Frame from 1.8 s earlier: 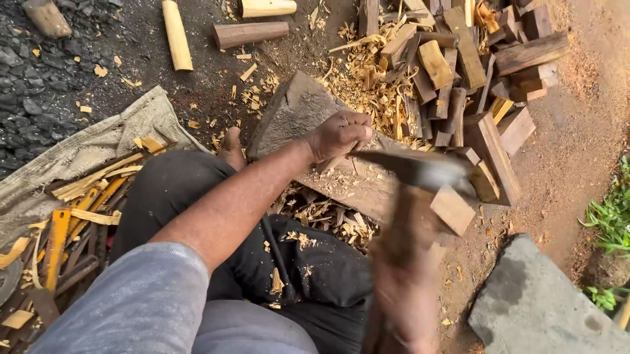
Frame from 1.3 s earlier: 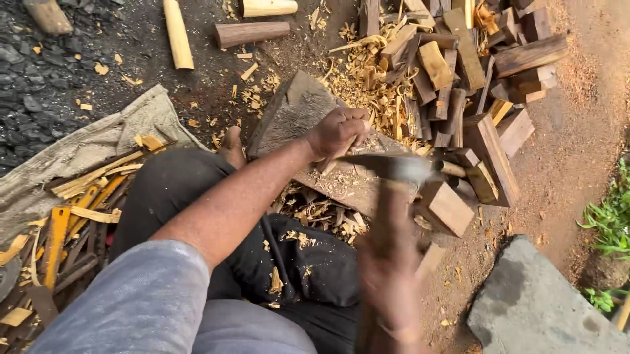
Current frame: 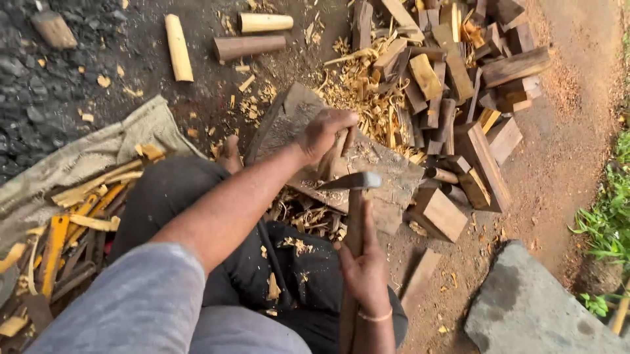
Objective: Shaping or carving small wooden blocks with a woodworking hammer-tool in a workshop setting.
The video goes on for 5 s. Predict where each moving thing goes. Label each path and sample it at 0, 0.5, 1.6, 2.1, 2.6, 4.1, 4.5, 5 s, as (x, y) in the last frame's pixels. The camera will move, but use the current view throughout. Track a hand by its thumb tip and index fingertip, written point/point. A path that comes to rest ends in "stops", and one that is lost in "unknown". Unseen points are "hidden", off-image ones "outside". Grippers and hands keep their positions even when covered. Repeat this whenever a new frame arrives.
adze with steel head and wooden handle: (355, 224) (363, 219) (369, 218) (358, 219) (365, 219) (364, 221) (356, 222) (423, 243)
left hand: (354, 120)/(349, 138) (359, 143)/(349, 152) (358, 136)/(353, 143) (357, 111)/(354, 134) (368, 138)/(354, 153) (364, 130)/(350, 144) (366, 132)/(351, 144) (361, 129)/(349, 144)
right hand: (339, 241)/(373, 194) (354, 241)/(386, 194) (348, 236)/(382, 191) (339, 240)/(372, 195) (350, 239)/(380, 192) (346, 243)/(372, 200) (337, 237)/(368, 197) (387, 256)/(448, 217)

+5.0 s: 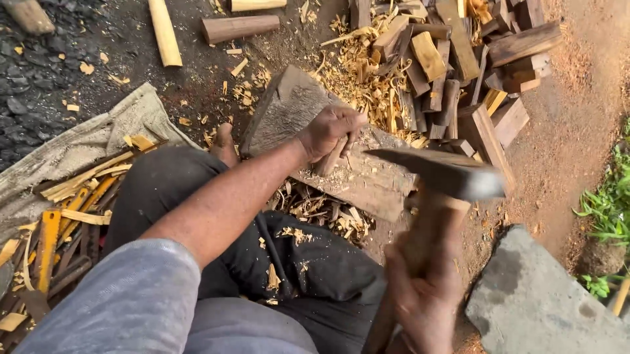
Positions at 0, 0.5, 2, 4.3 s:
adze with steel head and wooden handle: (428, 241) (400, 222) (359, 213) hidden
light brown carved wooden handle piece: (334, 153) (333, 153) (338, 144) (337, 176)
left hand: (364, 121)/(351, 137) (363, 120)/(349, 136) (358, 101)/(353, 122) (366, 145)/(355, 161)
right hand: (391, 254)/(455, 215) (355, 233)/(395, 175) (336, 235)/(367, 188) unknown

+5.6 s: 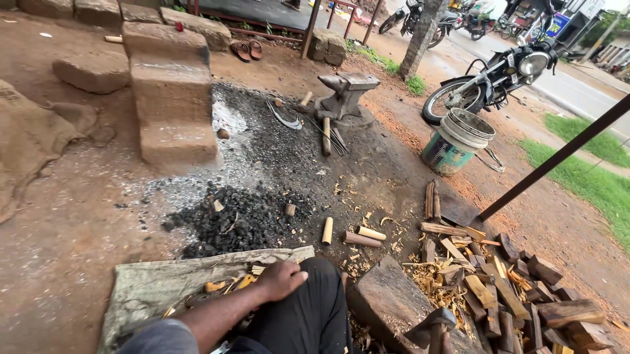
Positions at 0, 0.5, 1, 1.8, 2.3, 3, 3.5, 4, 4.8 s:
left hand: (305, 275)/(293, 279) (315, 280)/(301, 284) (390, 303)/(390, 311) (406, 302)/(404, 309) (411, 302)/(409, 310) (409, 292)/(409, 303) (409, 292)/(407, 300) (408, 295)/(407, 303) (409, 297)/(402, 306)

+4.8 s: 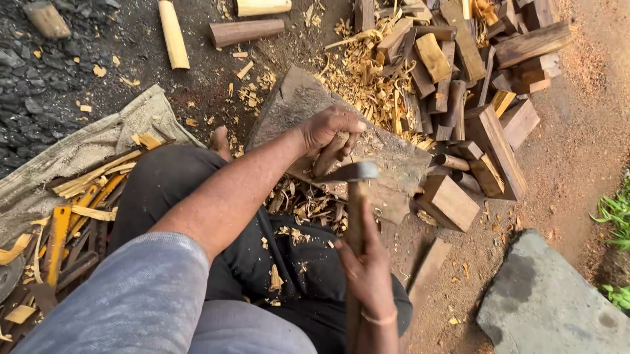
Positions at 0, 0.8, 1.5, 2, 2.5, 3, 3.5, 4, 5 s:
adze with steel head and wooden handle: (355, 218) (371, 222) (406, 264) (400, 238) (395, 249) (383, 249) (382, 250) (416, 257) (438, 259)
light brown carved wooden handle piece: (331, 153) (359, 148) (366, 168) (273, 127) (303, 140) (335, 164) stops
left hand: (362, 129)/(352, 140) (382, 131)/(356, 141) (386, 164)/(380, 138) (277, 85)/(294, 91) (307, 119)/(317, 95) (338, 177)/(335, 154) (338, 176)/(340, 153) (358, 149)/(355, 161) (359, 161)/(348, 159)
right hand: (337, 241)/(367, 195) (352, 245)/(391, 203) (356, 216)/(401, 170) (375, 256)/(419, 220) (371, 265)/(418, 231) (363, 264)/(404, 229) (360, 264)/(401, 228) (381, 284)/(432, 235) (394, 283)/(452, 240)

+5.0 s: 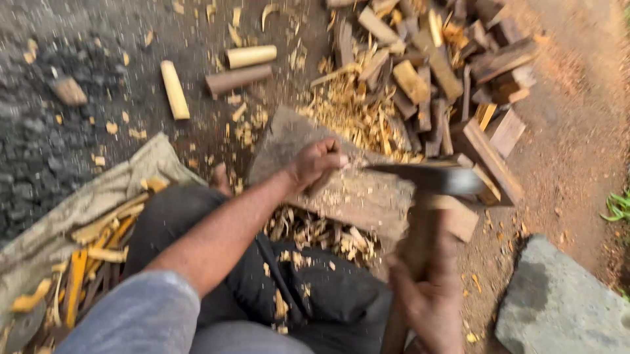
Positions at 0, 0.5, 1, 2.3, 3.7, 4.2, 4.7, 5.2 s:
adze with steel head and wooden handle: (421, 236) (390, 230) (354, 246) (362, 233) (397, 228) (362, 234) (362, 233) (380, 238)
light brown carved wooden handle piece: (324, 174) (324, 180) (325, 195) (332, 180) (328, 183) (330, 176) (328, 178) (346, 183)
left hand: (345, 165)/(336, 165) (347, 166)/(336, 167) (352, 175)/(340, 171) (350, 156)/(350, 167) (346, 160)/(345, 170) (345, 142)/(346, 160) (342, 150)/(343, 163) (349, 139)/(356, 160)
right hand: (387, 267)/(429, 216) (366, 261)/(400, 213) (343, 266)/(364, 223) (344, 254)/(374, 211) (374, 254)/(416, 201) (349, 261)/(375, 215) (348, 256)/(373, 212) (356, 247)/(379, 207)

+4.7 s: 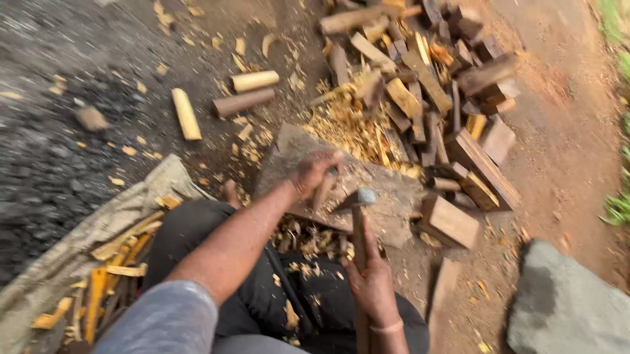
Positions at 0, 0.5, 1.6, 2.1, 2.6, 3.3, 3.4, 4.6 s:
adze with steel head and wooden handle: (359, 238) (377, 243) (350, 229) (361, 222) (342, 235) (384, 245) (384, 247) (367, 216)
light brown carved wooden handle piece: (326, 186) (342, 191) (317, 184) (313, 183) (317, 184) (338, 161) (332, 151) (235, 121)
left hand: (338, 159)/(340, 171) (345, 148)/(352, 168) (335, 151)/(332, 165) (336, 148)/(332, 165) (336, 149)/(334, 165) (335, 137)/(337, 132) (321, 125)/(323, 119) (307, 298)/(308, 276)
right hand: (347, 261)/(370, 218) (354, 252)/(375, 212) (341, 255)/(361, 204) (353, 246)/(377, 193) (333, 260)/(348, 216) (365, 265)/(395, 225) (366, 267)/(398, 227) (349, 235)/(377, 207)

